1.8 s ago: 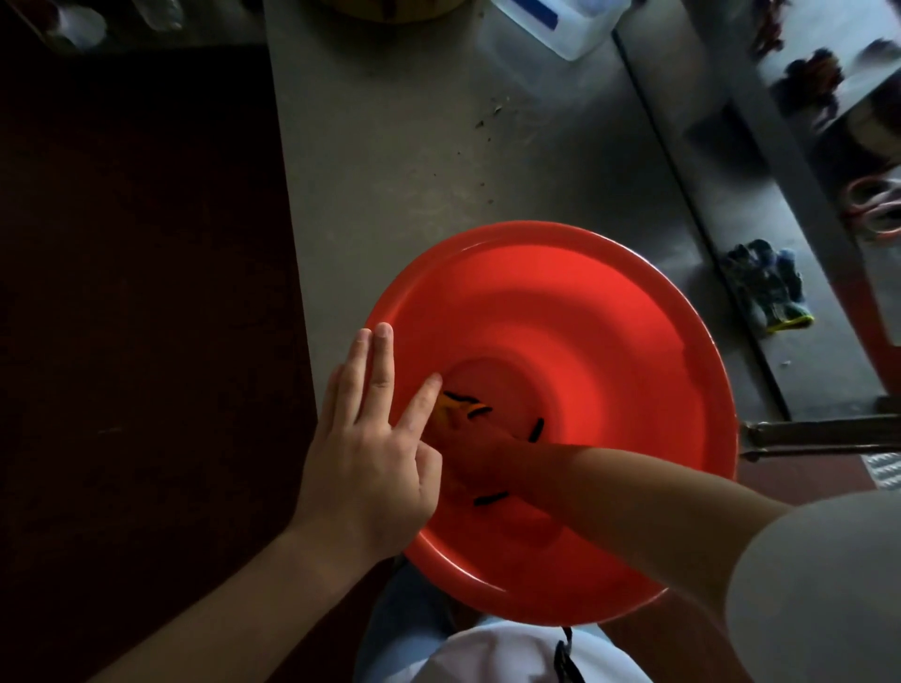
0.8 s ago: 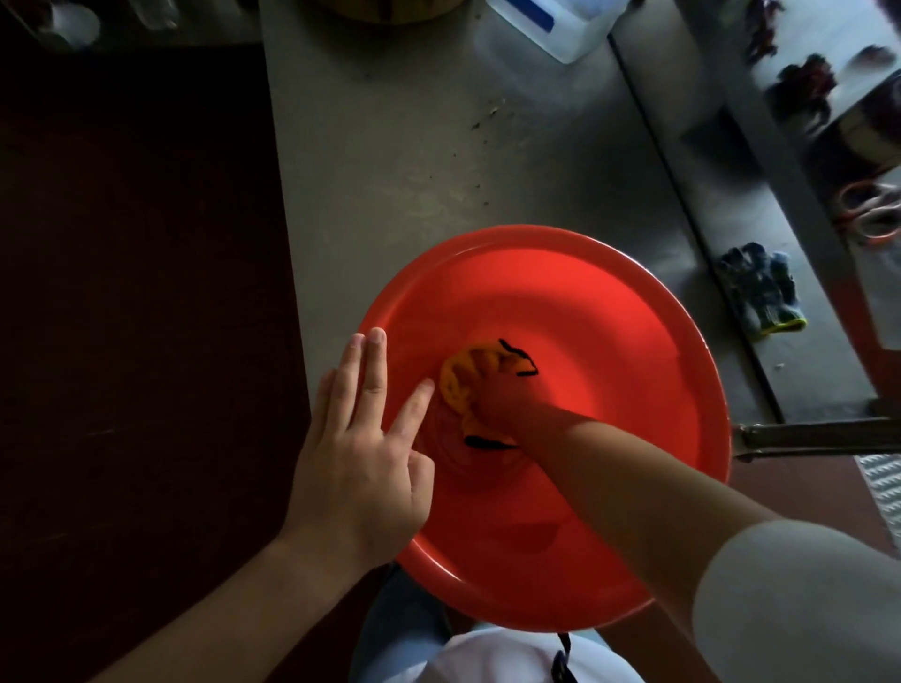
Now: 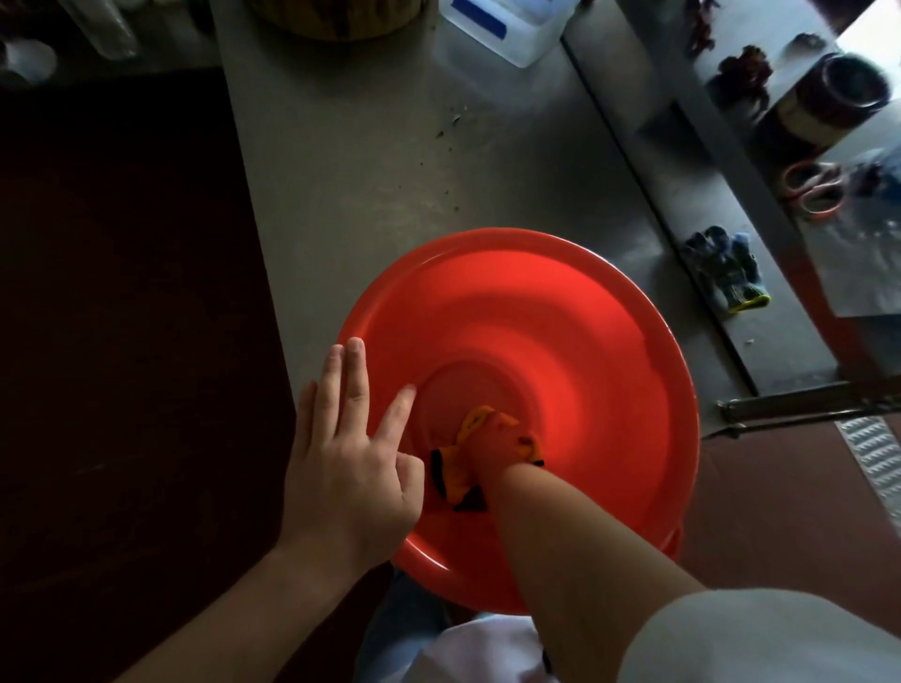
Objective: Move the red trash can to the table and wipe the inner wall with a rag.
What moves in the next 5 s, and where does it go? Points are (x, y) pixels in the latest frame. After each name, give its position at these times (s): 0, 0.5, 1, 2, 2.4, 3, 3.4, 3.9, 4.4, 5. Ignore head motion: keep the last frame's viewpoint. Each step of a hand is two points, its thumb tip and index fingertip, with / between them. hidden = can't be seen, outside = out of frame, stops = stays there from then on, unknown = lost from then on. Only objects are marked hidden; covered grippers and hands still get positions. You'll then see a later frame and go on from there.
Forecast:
red plastic bucket with wire handle: (514, 420) (514, 420) (521, 421) (548, 463) (578, 525) (557, 533) (560, 569) (573, 629) (594, 656) (591, 635)
yellow rag with black trim: (477, 456) (438, 456) (451, 435) (551, 397) (624, 466) (730, 596) (683, 619) (612, 579) (632, 586) (696, 652)
left hand: (393, 456)/(401, 384) (393, 455)/(401, 385) (395, 447)/(401, 381) (456, 510)/(456, 444) (525, 622)/(511, 549) (523, 552)/(526, 502) (544, 468)/(520, 420) (508, 503)/(503, 463) (513, 641)/(489, 505) (539, 530)/(529, 456)
right hand: (475, 438)/(487, 430) (429, 455)/(435, 434) (444, 438)/(438, 410) (544, 401)/(529, 339) (622, 486)/(587, 416) (713, 618)/(703, 560) (664, 646)/(649, 581) (590, 613)/(571, 548) (612, 613)/(593, 547) outside/(657, 628)

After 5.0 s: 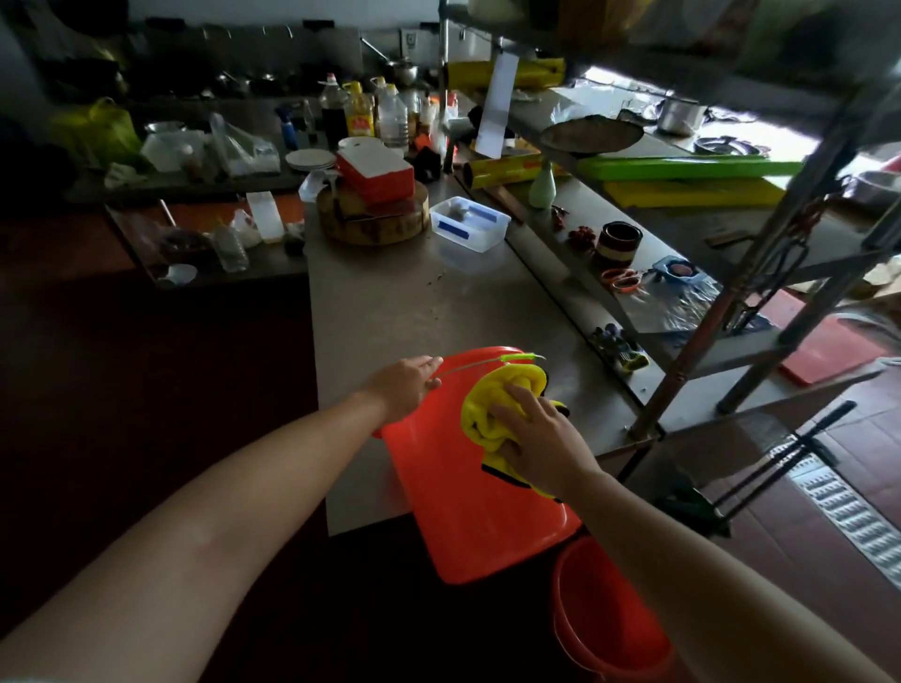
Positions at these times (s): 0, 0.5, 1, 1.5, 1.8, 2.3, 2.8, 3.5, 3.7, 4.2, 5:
red plastic bucket with wire handle: (479, 465) (466, 465) (466, 459) (460, 467) (458, 466) (450, 466) (450, 465) (459, 464) (459, 464) (462, 461) (469, 458)
yellow rag with black trim: (510, 423) (476, 415) (477, 417) (469, 417) (467, 417) (439, 424) (453, 423) (496, 422) (497, 421) (448, 433) (457, 472)
left hand: (437, 379)/(436, 354) (401, 362)/(400, 346) (379, 386)/(372, 347) (380, 411)/(365, 379) (376, 406)/(372, 380) (380, 410)/(390, 368) (380, 405)/(390, 371) (382, 395)/(396, 358) (376, 400)/(392, 359) (378, 399)/(393, 356) (386, 389)/(414, 354)
right hand: (505, 450)/(491, 414) (440, 436)/(449, 388) (442, 437)/(450, 390) (434, 442)/(441, 395) (432, 442)/(439, 395) (398, 449)/(403, 402) (411, 432)/(420, 390) (465, 404)/(483, 368) (456, 412)/(480, 369) (410, 466)/(405, 425) (426, 514)/(410, 471)

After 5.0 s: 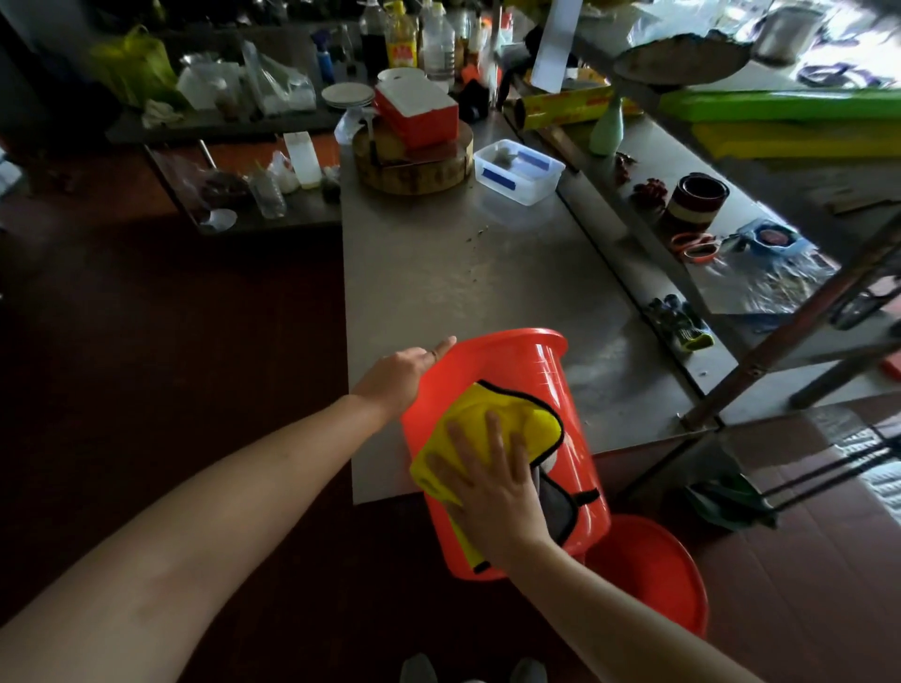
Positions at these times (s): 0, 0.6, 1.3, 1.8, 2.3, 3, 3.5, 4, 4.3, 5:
red plastic bucket with wire handle: (503, 451) (497, 452) (499, 442) (504, 445) (503, 446) (470, 422) (466, 418) (462, 420) (461, 422) (452, 421)
yellow rag with black trim: (489, 465) (547, 463) (546, 477) (530, 494) (513, 440) (511, 476) (489, 435) (493, 421) (508, 453) (492, 400)
left hand: (414, 368)/(447, 331) (433, 416)/(478, 369) (435, 438)/(486, 367) (437, 438)/(485, 371) (418, 372)/(446, 335) (390, 342)/(418, 312) (387, 333)/(425, 304) (380, 345)/(413, 308) (419, 356)/(432, 311) (404, 369)/(410, 317)
right hand: (452, 506)/(437, 459) (510, 480)/(518, 429) (509, 503)/(515, 453) (488, 529)/(486, 483) (467, 463)/(467, 424) (472, 501)/(472, 454) (448, 452)/(450, 409) (456, 435)/(460, 391) (468, 470)/(475, 422) (452, 400)/(461, 359)

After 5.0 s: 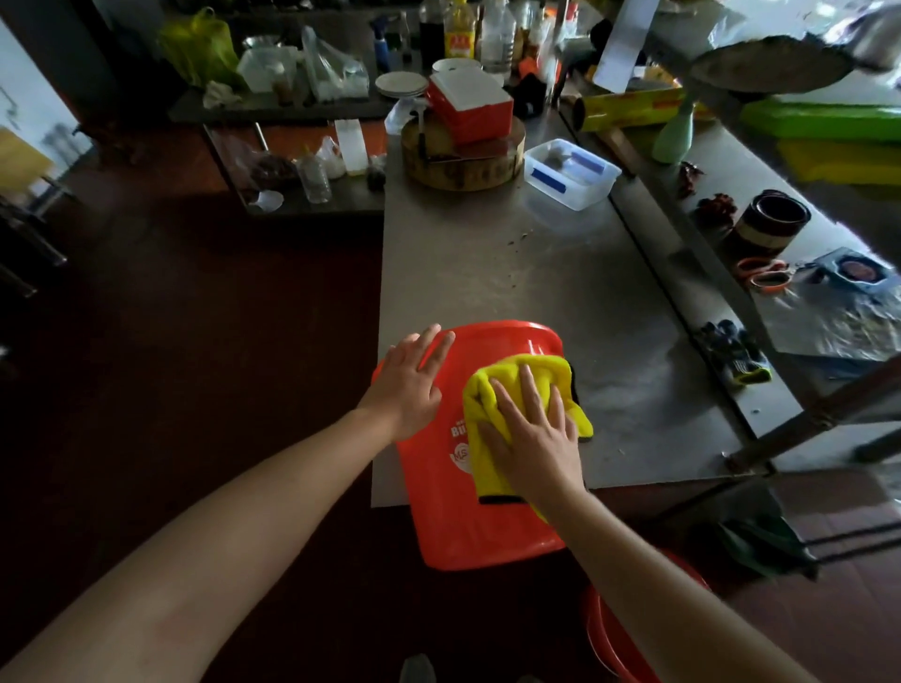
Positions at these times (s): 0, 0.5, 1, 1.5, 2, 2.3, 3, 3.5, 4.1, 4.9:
red plastic bucket with wire handle: (479, 444) (464, 442) (444, 445) (444, 448) (477, 465) (512, 456) (493, 455) (487, 457) (481, 455) (494, 457)
yellow rag with black trim: (524, 428) (508, 468) (470, 417) (474, 477) (522, 467) (524, 438) (501, 410) (530, 411) (526, 414) (497, 449)
left hand: (433, 383)/(444, 329) (412, 374)/(424, 323) (359, 398)/(366, 341) (435, 346)/(438, 317) (459, 345)/(464, 341) (435, 365)/(437, 350) (422, 354)/(442, 329) (406, 362)/(429, 335) (393, 369)/(413, 338) (399, 365)/(436, 333)
right hand: (482, 424)/(495, 380) (464, 474)/(475, 424) (428, 424)/(436, 382) (435, 500)/(436, 445) (490, 469)/(500, 415) (481, 450)/(484, 402) (463, 412)/(465, 370) (499, 400)/(508, 357) (500, 402)/(510, 361) (458, 472)/(455, 429)

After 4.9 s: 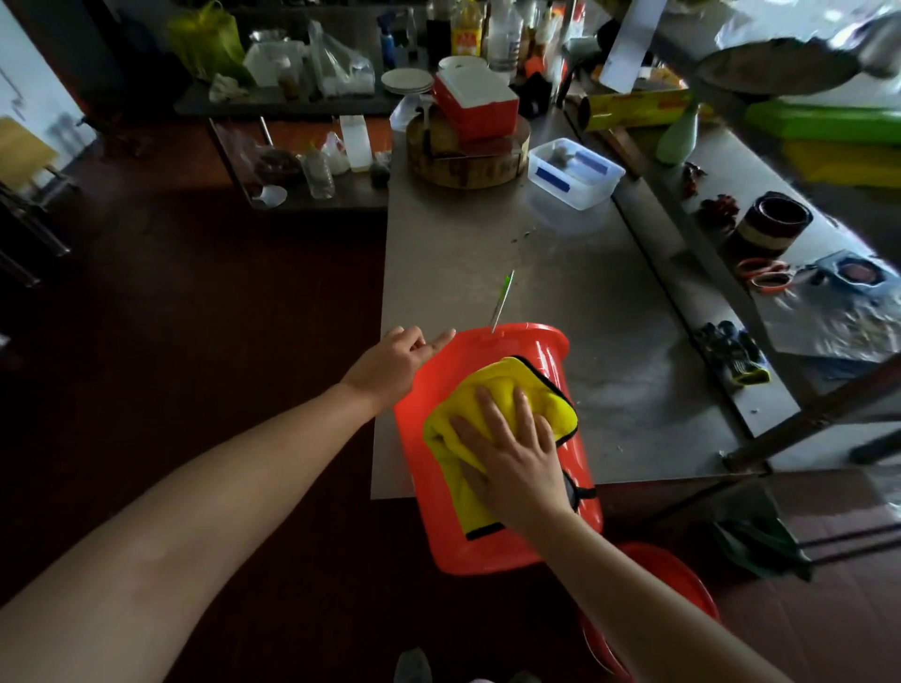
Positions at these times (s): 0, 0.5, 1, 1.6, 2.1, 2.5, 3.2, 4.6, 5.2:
red plastic bucket with wire handle: (496, 448) (503, 437) (509, 432) (512, 430) (506, 428) (505, 430) (508, 428) (496, 433) (488, 434)
yellow rag with black trim: (498, 439) (539, 440) (542, 451) (542, 465) (578, 474) (577, 475) (517, 383) (535, 449) (518, 424)
left hand: (404, 356)/(440, 325) (424, 343)/(470, 314) (432, 345)/(476, 314) (447, 334)/(492, 307) (441, 339)/(489, 309) (441, 338)/(488, 308) (441, 334)/(485, 308) (402, 353)/(446, 319) (419, 335)/(448, 314)
right hand: (460, 461)/(458, 420) (500, 448)/(506, 402) (505, 464)/(515, 417) (498, 494)/(498, 445) (548, 488)/(560, 439) (542, 489)/(550, 441) (480, 393)/(483, 355) (505, 462)/(501, 419) (486, 433)/(486, 390)

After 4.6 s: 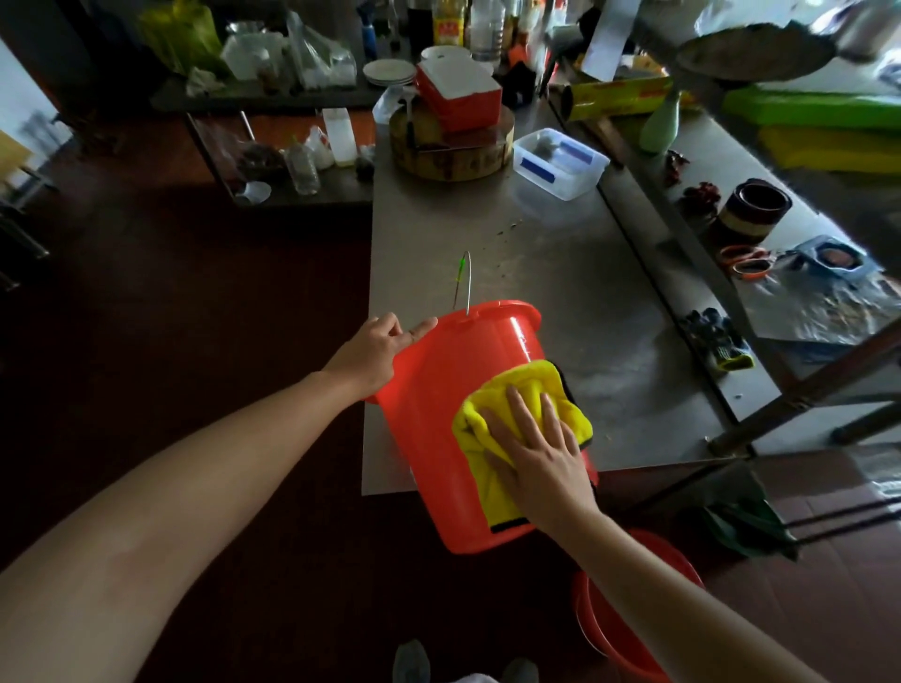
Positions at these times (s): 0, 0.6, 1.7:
red plastic bucket with wire handle: (481, 425) (474, 426) (449, 422)
yellow rag with black trim: (520, 439) (503, 415) (496, 467)
left hand: (386, 348)/(429, 313) (402, 329)/(431, 307) (397, 330)/(404, 321)
right hand: (490, 454)/(486, 411) (471, 425)/(470, 383) (464, 488)/(464, 440)

